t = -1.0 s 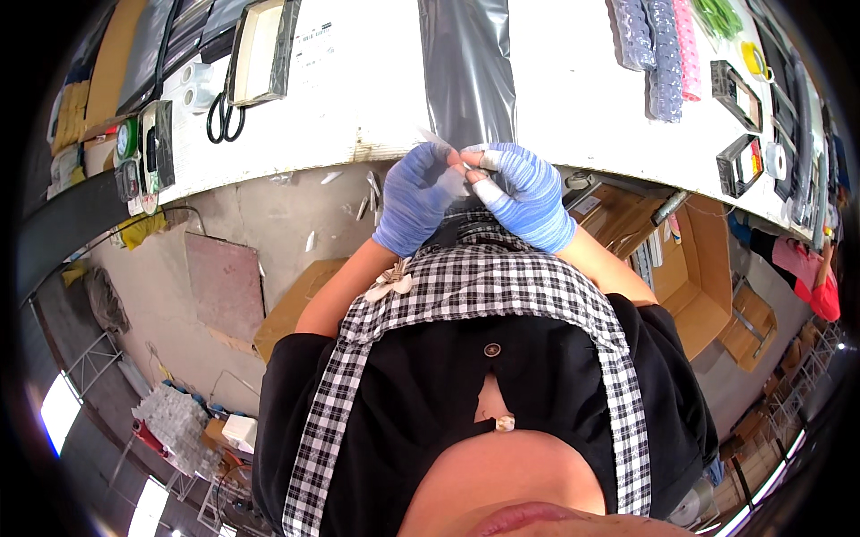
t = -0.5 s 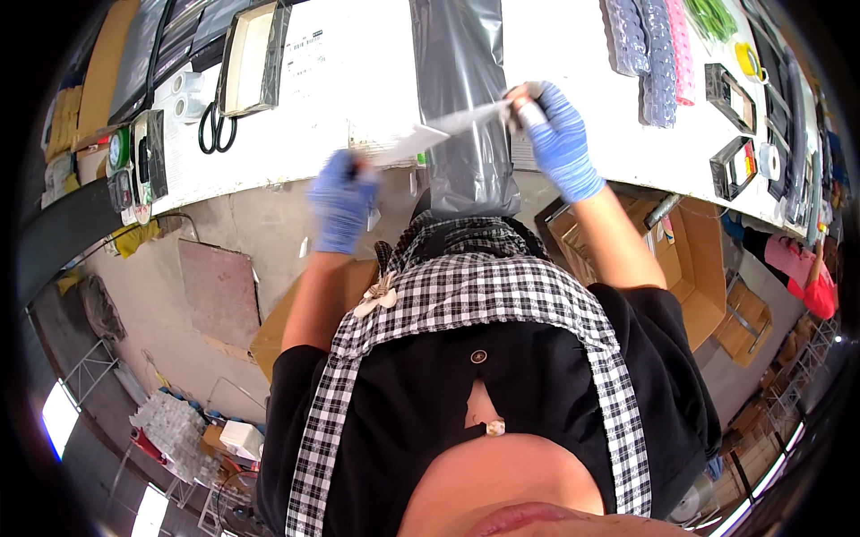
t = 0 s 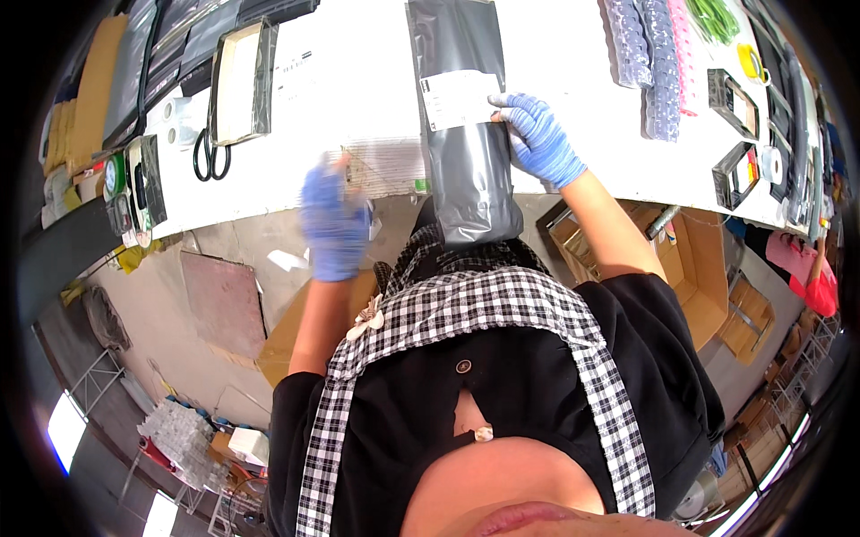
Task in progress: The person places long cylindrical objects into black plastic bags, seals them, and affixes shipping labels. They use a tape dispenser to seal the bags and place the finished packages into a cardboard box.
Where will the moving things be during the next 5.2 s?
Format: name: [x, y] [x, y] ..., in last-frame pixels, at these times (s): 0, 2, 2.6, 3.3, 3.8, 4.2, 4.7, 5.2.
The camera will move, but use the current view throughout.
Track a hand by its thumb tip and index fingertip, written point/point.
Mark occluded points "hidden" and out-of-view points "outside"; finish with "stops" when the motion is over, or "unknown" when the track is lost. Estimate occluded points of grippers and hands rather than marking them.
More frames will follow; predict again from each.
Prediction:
dark gray plastic mailer package: [464, 124] [435, 123] [434, 114] [421, 99] [440, 99] [438, 98] [420, 107] [675, 147]
white shipping label: [460, 99] [436, 108] [435, 100] hidden hidden [465, 87] [422, 86] [670, 138]
orange tape dispenser: hidden [510, 233] [501, 207] [424, 198] [457, 202] [536, 210] [558, 82] [544, 86]
left hand: [357, 189]/[349, 159] [395, 204]/[394, 202] [452, 224]/[406, 191] [394, 211]/[354, 186] [401, 188]/[386, 182] [379, 182]/[341, 161] [419, 189]/[415, 168] [527, 126]/[528, 106]
right hand: [513, 119]/[498, 112] [520, 246]/[534, 225] [510, 225]/[517, 196] [443, 229]/[440, 176] [481, 233]/[468, 193] [546, 216]/[532, 187] [544, 109]/[572, 76] [623, 165]/[621, 158]

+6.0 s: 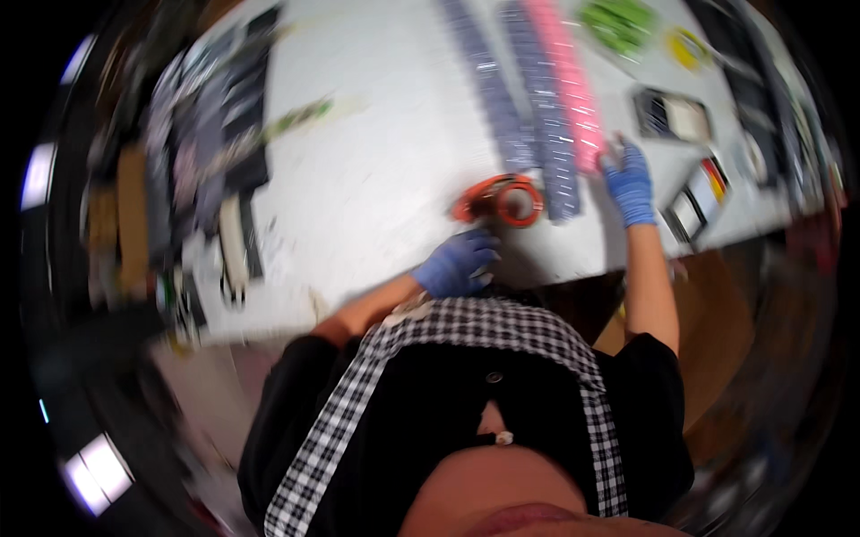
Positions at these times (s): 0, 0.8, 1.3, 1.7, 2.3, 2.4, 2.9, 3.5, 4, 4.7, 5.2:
orange tape dispenser: [500, 200] [532, 200] [553, 200] [602, 148] [593, 138] stops
pink bubble-wrapped roll: [568, 74] [492, 103] [373, 199] [373, 199] [365, 187] [364, 187] [420, 144] [331, 113] [331, 113] [523, 228] [496, 257]
gray plastic mailer bag: hidden hidden hidden hidden [221, 149] [223, 150] [221, 144] [216, 127] [167, 141] [345, 73] [389, 95]
left hand: [490, 279]/[499, 257] [459, 299]/[462, 289] [265, 183]/[258, 168] [259, 160]/[257, 142] [228, 210]/[228, 193] [228, 202]/[228, 191] [189, 163]/[187, 158] [192, 172]/[193, 163] [92, 117]/[94, 118] [394, 122]/[389, 109] [430, 166]/[427, 161]
right hand: [603, 154]/[620, 135] [497, 236]/[493, 200] [564, 220]/[567, 181] [589, 175]/[621, 160] [372, 238]/[389, 170] [371, 236]/[383, 172] [434, 193]/[451, 141] [236, 203]/[227, 189] [266, 165]/[267, 136] [537, 307]/[547, 258] [523, 322]/[534, 271]

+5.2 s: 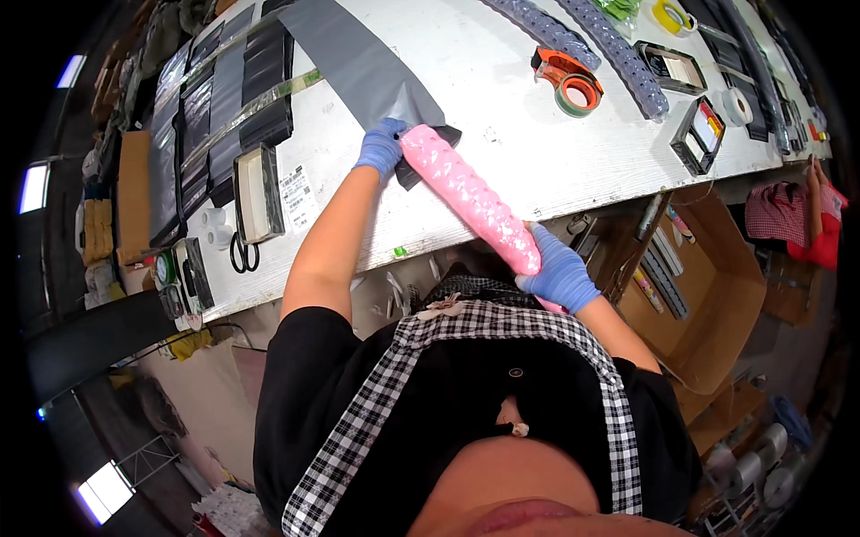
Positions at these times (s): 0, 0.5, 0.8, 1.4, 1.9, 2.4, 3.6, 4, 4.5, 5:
pink bubble-wrapped roll: [481, 209] [468, 185] [454, 170] [423, 176] [460, 233] [455, 177] [491, 154] [491, 146] hidden hidden
gray plastic mailer bag: [363, 74] [396, 51] [392, 41] [352, 50] [432, 96] [397, 80] [427, 66] [425, 64] [418, 70] [425, 85]
small white insert card: hidden hidden hidden hidden hidden [673, 141] [712, 140] [504, 161] hidden hidden
left hand: [409, 137]/[406, 134] [394, 135]/[374, 121] [380, 97]/[367, 88] [384, 115]/[381, 123] [435, 226]/[425, 197] [442, 153]/[409, 145] [451, 141]/[450, 121] [465, 131]/[460, 121] [467, 138]/[461, 123] [471, 190]/[462, 184]
right hand: [519, 278]/[524, 222] [482, 241]/[500, 178] [464, 221]/[487, 164] [431, 95]/[437, 86] [507, 219]/[518, 207] [679, 150]/[684, 141] [708, 130]/[709, 131] [509, 162]/[507, 149] [475, 147]/[476, 122] [471, 167]/[465, 158]

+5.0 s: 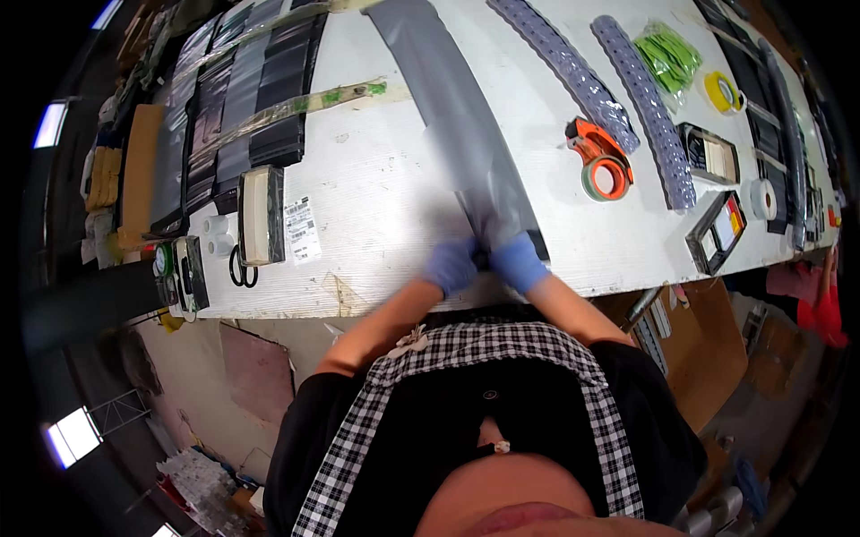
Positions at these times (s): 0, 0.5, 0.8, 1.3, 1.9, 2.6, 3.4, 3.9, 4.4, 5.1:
gray plastic mailer bag: [460, 128] [426, 157] [427, 199] [428, 214] [428, 225] [430, 214] [424, 189] [423, 186] [428, 238] [430, 222]
left hand: [482, 253]/[473, 243] [424, 286]/[423, 279] [420, 309]/[421, 308] [406, 309]/[403, 302] [414, 315]/[414, 308] [368, 284]/[367, 270] [400, 207]/[407, 204] [412, 206]/[422, 193] [405, 254]/[405, 245] [409, 227]/[396, 206]
right hand: [487, 231]/[483, 218] [471, 271]/[483, 248] [494, 304]/[505, 302] [414, 312]/[413, 302] [421, 327]/[422, 318] [593, 310]/[596, 299] [514, 226]/[513, 207] [452, 207]/[448, 199] [457, 246]/[465, 231] [450, 214]/[458, 211]

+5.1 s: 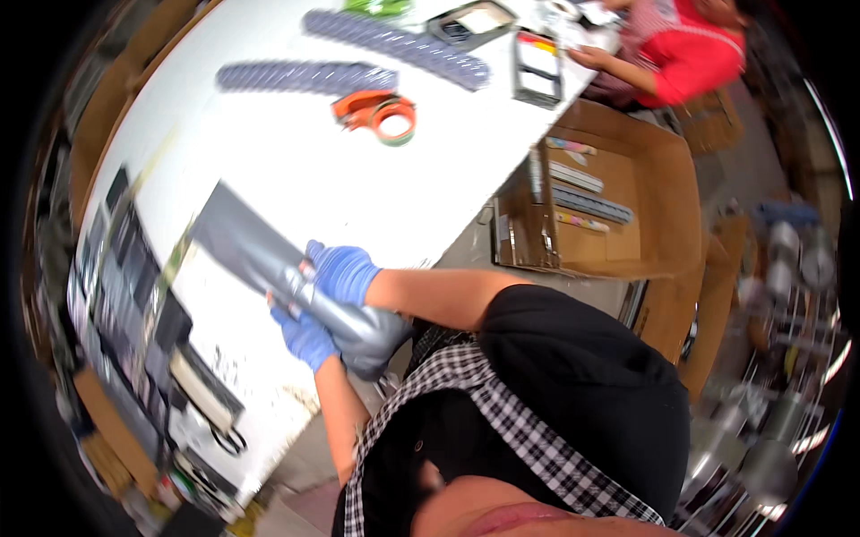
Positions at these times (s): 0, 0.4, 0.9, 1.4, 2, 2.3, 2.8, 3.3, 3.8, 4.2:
gray plastic mailer bag: [298, 282] [294, 280] [272, 274] [252, 267] [278, 219] stops
left hand: [290, 300]/[271, 292] [286, 308]/[272, 294] [292, 277]/[237, 279] [260, 257]/[219, 258] [447, 206]/[423, 172] [444, 209]/[424, 175] [447, 208]/[424, 177] [434, 215]/[418, 182] [444, 201]/[427, 170] [420, 205]/[400, 167]
right hand: [304, 263]/[313, 255] [319, 269]/[317, 262] [451, 222]/[444, 218] [571, 154]/[567, 152] [571, 153]/[569, 150] [571, 151]/[568, 148] [572, 151]/[569, 148] [667, 146]/[679, 142] [747, 160]/[758, 155] [750, 165]/[758, 159]

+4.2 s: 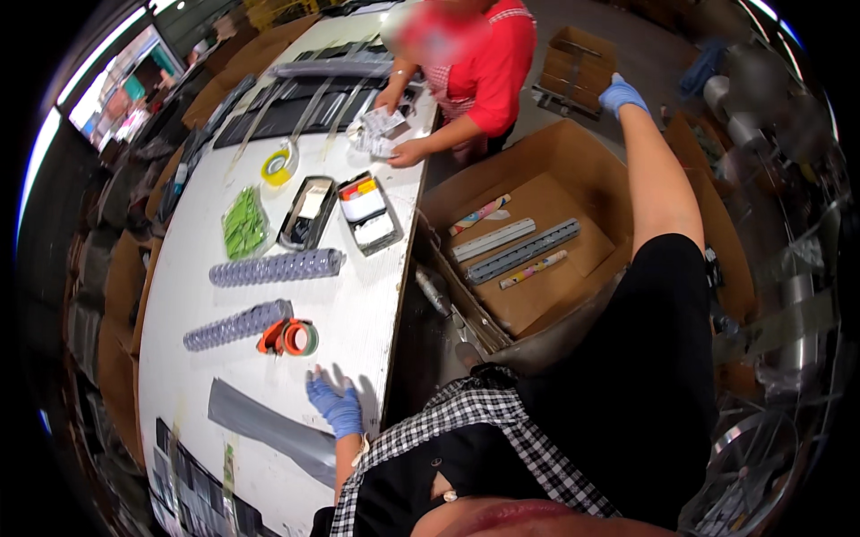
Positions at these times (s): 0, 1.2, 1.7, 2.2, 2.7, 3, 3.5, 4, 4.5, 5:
gray plastic mailer bag: [273, 430] [264, 437] [276, 459] [272, 467] [271, 458] [261, 482] [264, 453] stops
white shipping label: [292, 533] [292, 533] [292, 533] [292, 533] [289, 523] [270, 536] [284, 444] [289, 400] [285, 411] [302, 457]
left hand: [344, 382]/[314, 368] [282, 438]/[257, 452] [333, 470]/[305, 486] [309, 527]/[300, 531] [306, 525]/[306, 527] outside [307, 476]/[305, 470] [306, 444]/[307, 435] [304, 450]/[304, 446] [306, 455]/[305, 454]
right hand: [608, 96]/[614, 78] [492, 239]/[499, 235] [357, 368]/[351, 364] [323, 471]/[296, 466] [330, 469]/[302, 463] [322, 502]/[298, 491] [303, 454]/[309, 446] [314, 412]/[312, 404] [309, 422]/[305, 412] [308, 463]/[295, 451]

